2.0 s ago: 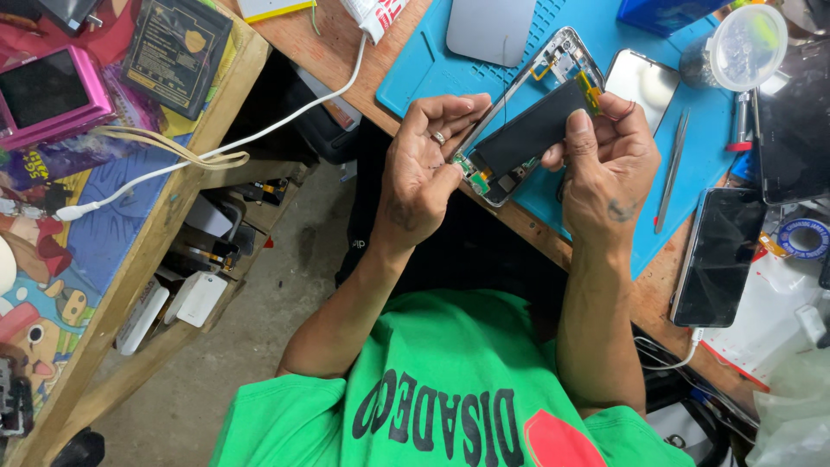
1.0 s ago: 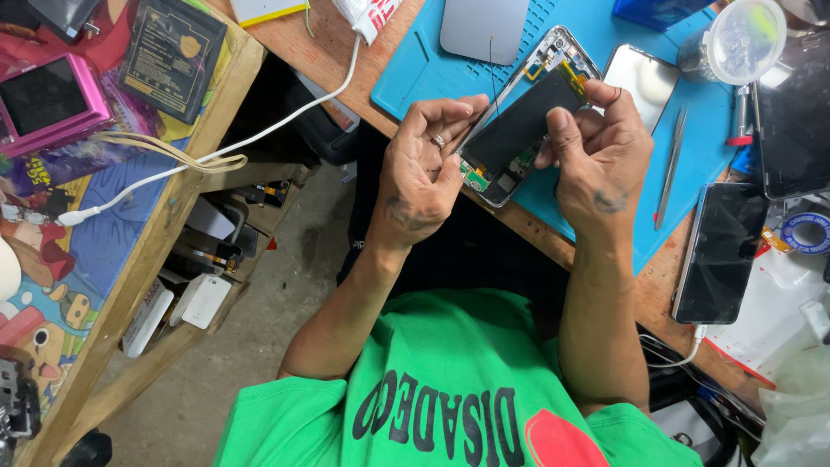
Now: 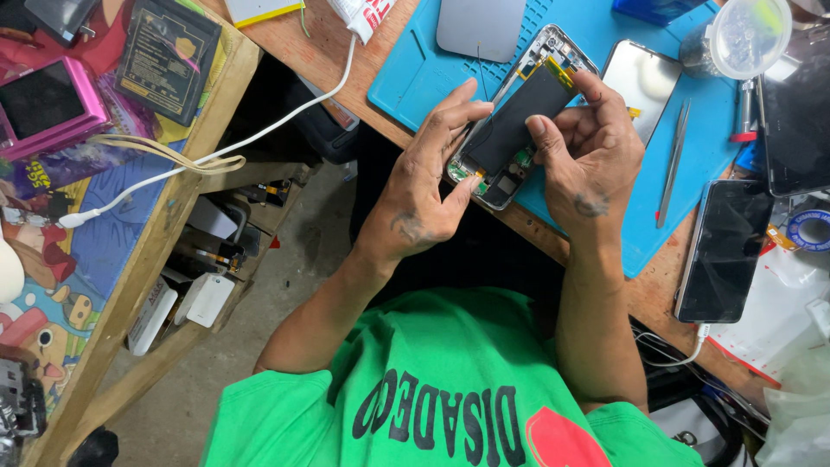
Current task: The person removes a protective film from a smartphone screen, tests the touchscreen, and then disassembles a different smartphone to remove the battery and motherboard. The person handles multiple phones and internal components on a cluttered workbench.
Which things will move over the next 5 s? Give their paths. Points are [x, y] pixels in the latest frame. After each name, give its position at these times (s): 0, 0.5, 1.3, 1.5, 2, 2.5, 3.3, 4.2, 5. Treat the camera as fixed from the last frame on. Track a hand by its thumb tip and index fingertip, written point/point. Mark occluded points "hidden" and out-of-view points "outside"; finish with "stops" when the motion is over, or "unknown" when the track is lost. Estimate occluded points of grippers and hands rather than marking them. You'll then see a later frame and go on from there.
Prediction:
opened phone chassis with battery: [521, 119] [527, 116] [522, 121] [525, 120] [534, 127] [534, 126] [565, 104] [566, 89] [546, 95]
left hand: [475, 185]/[491, 105] [469, 178]/[456, 101] [465, 145]/[468, 114] [467, 146]/[470, 117] [472, 154]/[474, 123] [472, 154]/[472, 128] [470, 157]/[477, 115] [495, 166]/[488, 160] [487, 172]/[480, 172]
right hand: [531, 119]/[574, 76] [530, 125]/[583, 74] [528, 125]/[565, 78] [516, 127]/[563, 78] [514, 126]/[571, 89] [506, 129]/[596, 80] [554, 142]/[574, 112] [507, 169]/[543, 100] [509, 175]/[553, 93]

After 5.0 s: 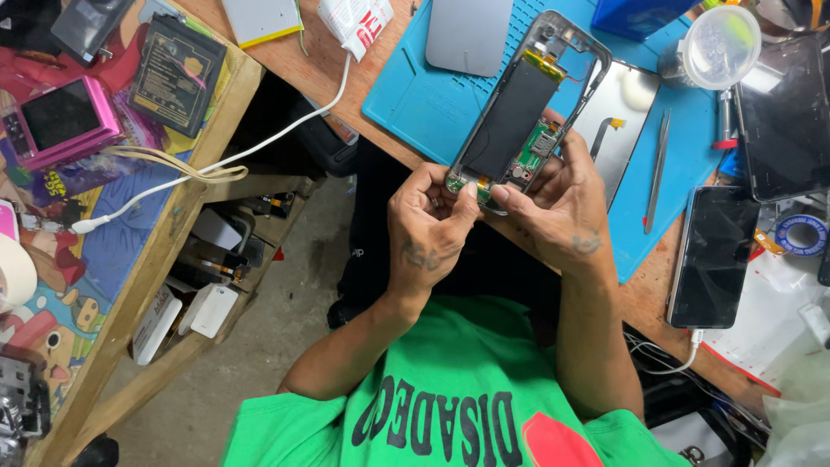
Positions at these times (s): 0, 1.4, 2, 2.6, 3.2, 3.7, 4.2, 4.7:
opened phone chassis with battery: [528, 114] [530, 144] [528, 149] [525, 152] [521, 155] [511, 152] [511, 144] [505, 146]
left hand: [476, 187]/[470, 187] [464, 205]/[473, 172] [484, 214]/[472, 176] [476, 203]/[468, 184] [484, 199]/[467, 147] [494, 188]/[469, 127] [490, 177]/[474, 113] [487, 167]/[473, 108]
right hand: [497, 190]/[537, 112] [515, 222]/[543, 130] [513, 224]/[541, 134] [509, 226]/[535, 137] [508, 230]/[531, 139] [505, 213]/[541, 139] [510, 196]/[531, 153] [500, 330]/[507, 286]

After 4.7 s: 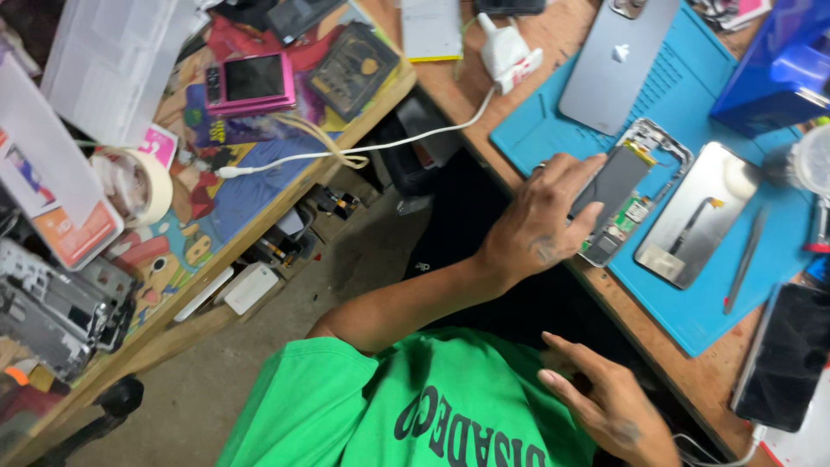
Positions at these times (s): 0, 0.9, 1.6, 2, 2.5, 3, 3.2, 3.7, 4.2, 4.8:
black smartphone: [508, 6] [508, 6] outside outside outside outside outside outside stops
green phone motherboard: hidden hidden hidden outside outside outside outside outside outside [698, 250]
left hand: [599, 207]/[602, 154] [449, 176]/[452, 164] outside outside outside [440, 20]/outside [448, 22]/outside outside outside [671, 276]/[664, 263]
right hand: [551, 368]/[564, 328] [540, 298]/[593, 258] [575, 356]/[594, 295] [610, 336]/[624, 272] [607, 327]/[622, 267] [599, 330]/[614, 265] [602, 333]/[617, 273] [604, 344]/[623, 289] [613, 341]/[631, 289] [690, 276]/[709, 242]

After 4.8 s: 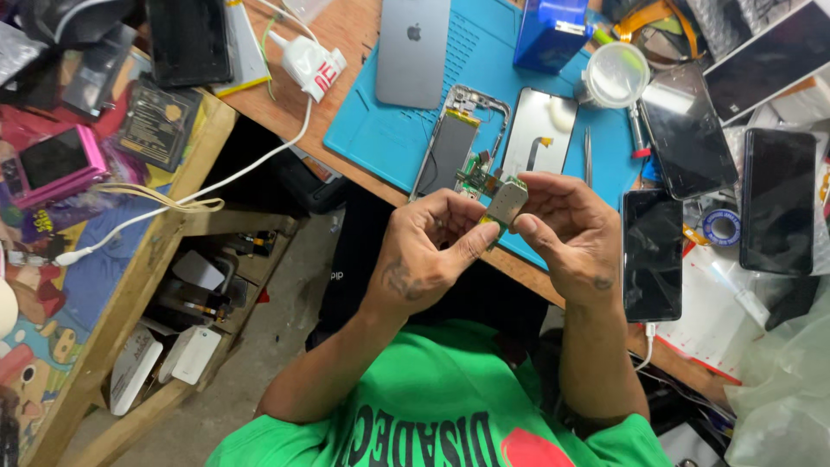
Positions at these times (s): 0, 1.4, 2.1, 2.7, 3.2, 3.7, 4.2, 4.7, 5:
green phone motherboard: [498, 196] [537, 218] [535, 217] [534, 215] stops
left hand: [492, 225]/[488, 215] [495, 215]/[487, 202] [480, 208]/[446, 152] [472, 195]/[444, 155] [432, 160]/[436, 150] [425, 164]/[432, 155] stops
right hand: [517, 217]/[526, 181] [547, 228]/[555, 202] [549, 228]/[561, 202] [551, 224]/[562, 200] [543, 222]/[559, 199] stops

